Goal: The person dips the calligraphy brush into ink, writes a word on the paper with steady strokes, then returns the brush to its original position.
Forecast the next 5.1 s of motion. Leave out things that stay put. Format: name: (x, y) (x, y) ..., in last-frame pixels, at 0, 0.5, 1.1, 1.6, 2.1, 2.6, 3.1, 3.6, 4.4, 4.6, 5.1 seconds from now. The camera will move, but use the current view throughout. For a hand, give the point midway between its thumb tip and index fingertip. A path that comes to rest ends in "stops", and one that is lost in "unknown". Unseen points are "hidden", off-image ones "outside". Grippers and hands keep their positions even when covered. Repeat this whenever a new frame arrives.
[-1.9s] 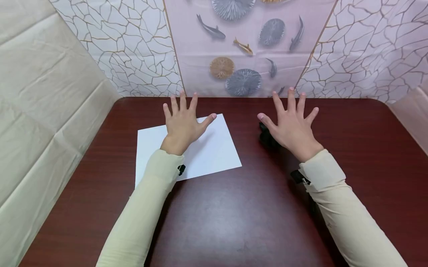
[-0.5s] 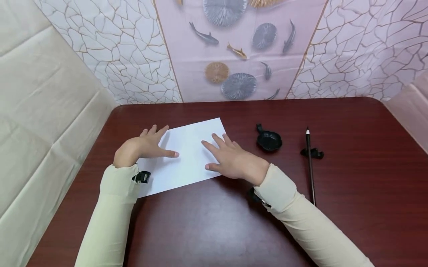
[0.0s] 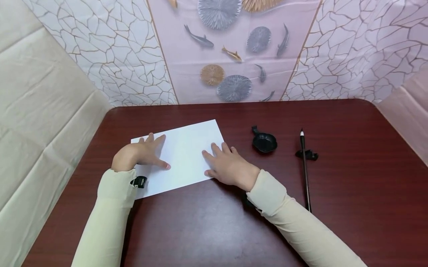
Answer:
white sheet of paper: (181, 158) (183, 160) (186, 162) (185, 162) (187, 166) (191, 170) (197, 179) (202, 191) (211, 202) (213, 203) (223, 203)
right hand: (210, 162) (212, 167) (213, 168) (215, 170) (216, 171) (222, 178) (227, 189) (233, 200) (244, 213) (244, 208) (246, 196)

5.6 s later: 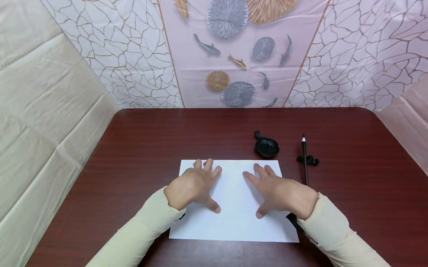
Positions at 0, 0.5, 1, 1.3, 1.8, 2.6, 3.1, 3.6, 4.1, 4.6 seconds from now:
white sheet of paper: (232, 199) (236, 197) (237, 197) (239, 196) (248, 197) stops
left hand: (221, 192) (219, 184) (208, 172) (201, 180) unknown
right hand: (254, 194) (257, 192) (260, 192) (261, 192) (265, 192) (270, 178) (298, 171) (318, 177) (316, 178) (314, 176)

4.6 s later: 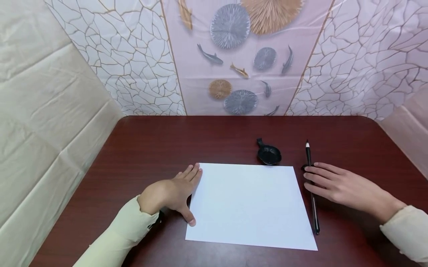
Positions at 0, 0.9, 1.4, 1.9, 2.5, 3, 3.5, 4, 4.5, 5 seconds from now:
black calligraphy brush: (312, 187) (323, 136) (322, 119) (309, 125) (303, 127) (298, 129) stops
right hand: (317, 183) (308, 137) (304, 127) (296, 134) (292, 136) stops

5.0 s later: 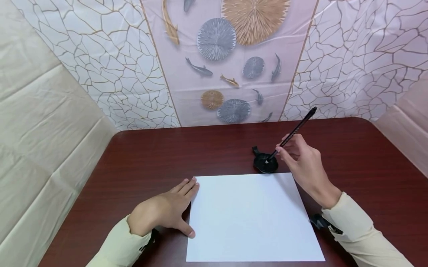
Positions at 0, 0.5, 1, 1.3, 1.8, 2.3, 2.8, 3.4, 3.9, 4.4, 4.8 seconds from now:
black calligraphy brush: (292, 134) (291, 134) (291, 133) (293, 131) (292, 130) (286, 135) (297, 127) (266, 144) (241, 164) (237, 169) (237, 169)
right hand: (283, 146) (283, 145) (282, 145) (282, 143) (281, 143) (278, 147) (281, 138) (247, 157) (231, 174) (229, 178) (228, 178)

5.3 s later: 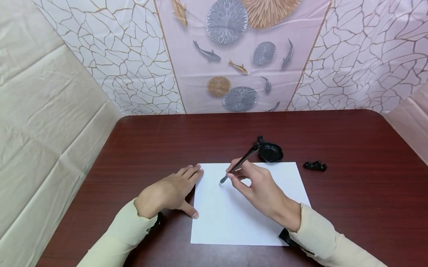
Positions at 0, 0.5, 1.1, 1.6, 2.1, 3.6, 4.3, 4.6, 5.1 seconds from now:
black calligraphy brush: (240, 163) (230, 178) (245, 162) (243, 163) (239, 165) (248, 154) (268, 150) (270, 151) (262, 159)
right hand: (232, 173) (226, 188) (236, 171) (234, 172) (236, 176) (244, 164) (257, 159) (259, 161) (253, 168)

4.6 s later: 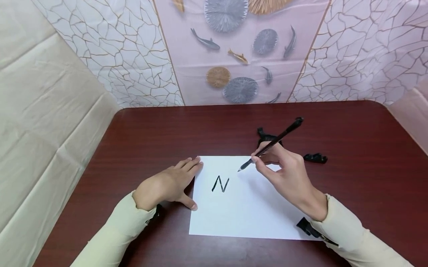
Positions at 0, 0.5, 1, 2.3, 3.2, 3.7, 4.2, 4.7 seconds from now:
black calligraphy brush: (270, 145) (262, 153) (259, 155) (262, 150) (275, 141) stops
right hand: (259, 155) (253, 161) (252, 164) (258, 161) (267, 152) stops

